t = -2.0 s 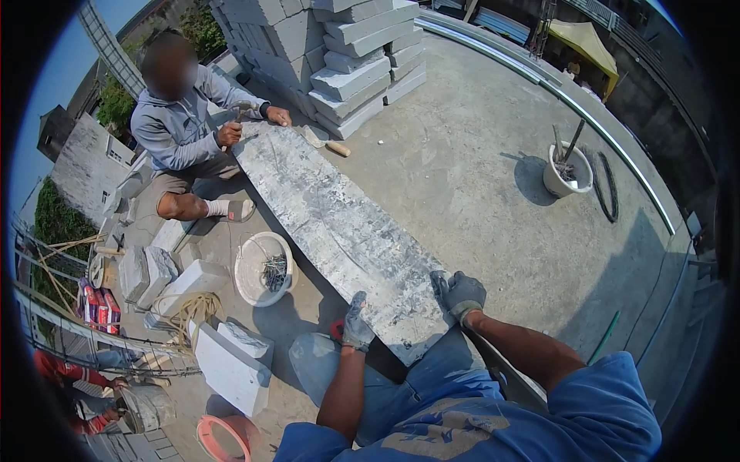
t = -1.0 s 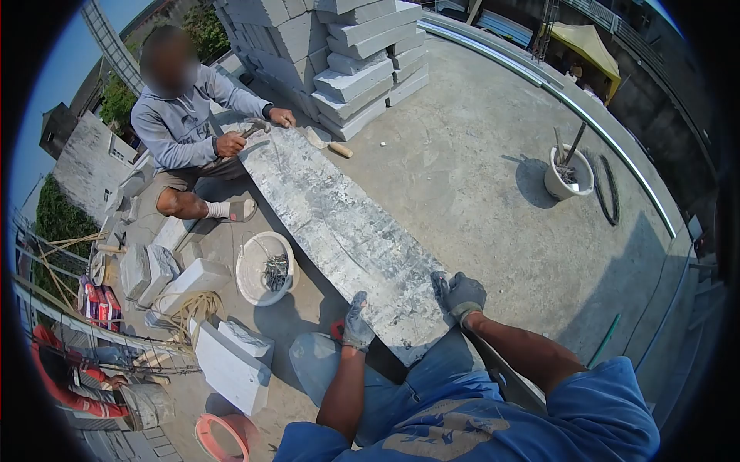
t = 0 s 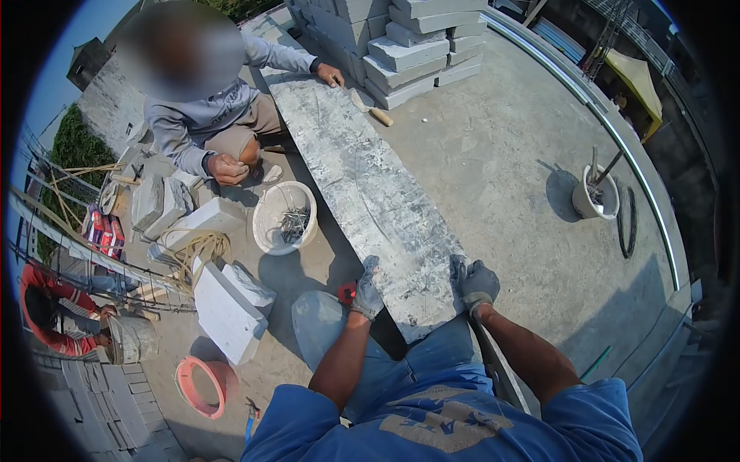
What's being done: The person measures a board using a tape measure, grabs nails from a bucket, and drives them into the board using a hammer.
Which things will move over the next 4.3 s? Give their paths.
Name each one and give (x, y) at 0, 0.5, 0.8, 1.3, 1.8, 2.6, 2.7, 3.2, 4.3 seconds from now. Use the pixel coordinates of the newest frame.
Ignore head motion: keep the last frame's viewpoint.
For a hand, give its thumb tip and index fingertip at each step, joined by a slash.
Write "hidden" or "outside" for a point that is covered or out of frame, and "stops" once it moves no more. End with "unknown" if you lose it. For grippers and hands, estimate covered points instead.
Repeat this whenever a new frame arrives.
left hand: (373, 267)/(372, 255) (373, 267)/(374, 254) (376, 265)/(377, 253) (374, 268)/(374, 254) (374, 266)/(374, 254) (373, 267)/(373, 253) (373, 267)/(374, 254) (373, 267)/(375, 254) (383, 266)/(392, 261)

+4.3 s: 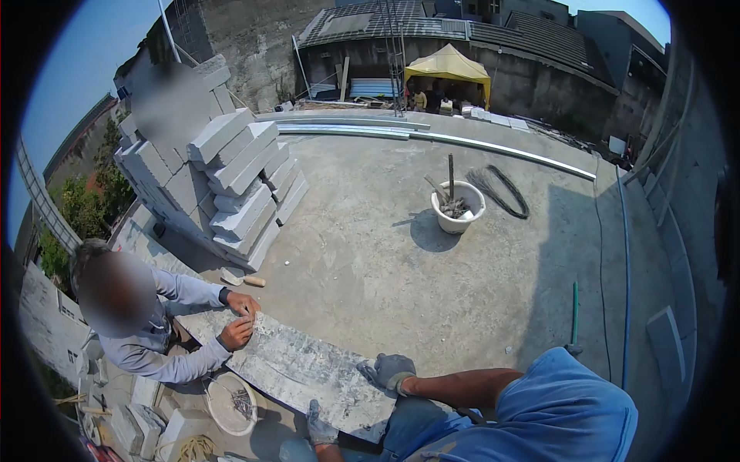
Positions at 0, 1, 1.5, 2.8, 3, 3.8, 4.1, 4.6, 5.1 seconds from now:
left hand: (313, 404)/(320, 395) (328, 427)/(322, 417) (328, 426)/(323, 416) (318, 418)/(312, 409) (318, 416)/(312, 407) (321, 418)/(314, 411) (321, 419)/(315, 413) (317, 412)/(315, 407) (310, 404)/(316, 400)
right hand: (363, 365)/(382, 366) (461, 121)/(463, 127) (510, 23)/(514, 32) (363, 368)/(376, 360) (365, 372)/(380, 362) (364, 365)/(380, 363) stops

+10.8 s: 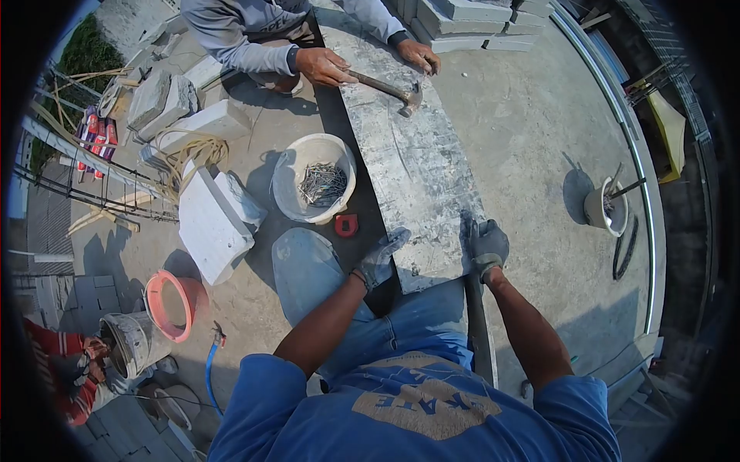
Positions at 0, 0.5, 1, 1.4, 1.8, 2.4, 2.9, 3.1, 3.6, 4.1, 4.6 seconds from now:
small metal nail: hidden hidden hidden hidden hidden hidden hidden hidden (488, 212) (495, 259) (484, 256)
left hand: (402, 240)/(404, 229) (410, 238)/(413, 230) (414, 249)/(416, 239) (417, 255)/(421, 247) (428, 251)/(429, 240) (438, 257)/(440, 247) (430, 254)/(428, 244) (421, 250)/(417, 241) (402, 236)/(378, 213) (466, 255)/(476, 236) (474, 267)/(482, 244)
right hand: (471, 221)/(480, 234) (482, 217)/(494, 217) (316, 192)/(313, 189) (322, 190)/(324, 187) (320, 189)/(325, 187) (312, 197)/(315, 194) (309, 198)/(313, 193) (310, 197)/(313, 191) (494, 204)/(490, 196) (499, 261)/(496, 256) (490, 267)/(489, 257)

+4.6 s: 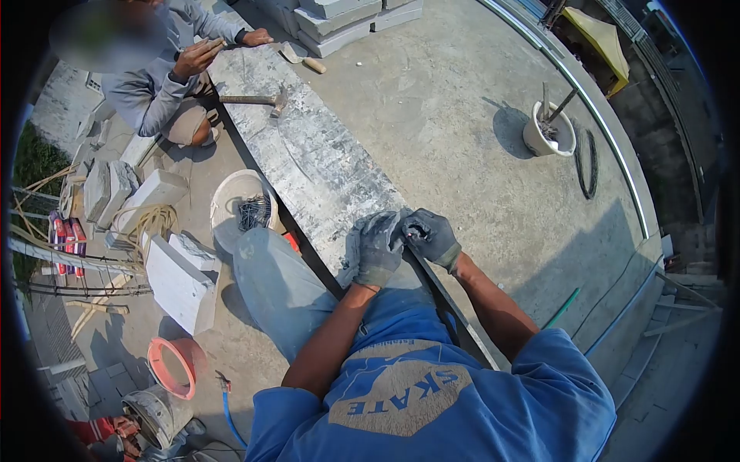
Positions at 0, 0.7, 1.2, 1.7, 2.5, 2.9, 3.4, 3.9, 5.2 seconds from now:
claw hammer with wooden handle: (254, 100) (254, 100) (258, 101) (460, 161) (465, 271) (509, 241) (464, 246) (450, 253) (469, 240)
left hand: (401, 240)/(397, 215) (403, 238)/(405, 229) (402, 233)/(400, 229) (393, 237)/(393, 228) (394, 235)/(394, 227) (396, 235)/(396, 227) (393, 235)/(394, 226) (395, 235)/(396, 227) (402, 236)/(405, 226)
right hand: (411, 234)/(405, 225) (331, 154)/(321, 147) (269, 117)/(275, 111) (472, 174)/(465, 155) (481, 256)/(469, 254) (508, 232)/(496, 227) (454, 232)/(450, 234) (440, 245)/(437, 251) (466, 247)/(460, 241)

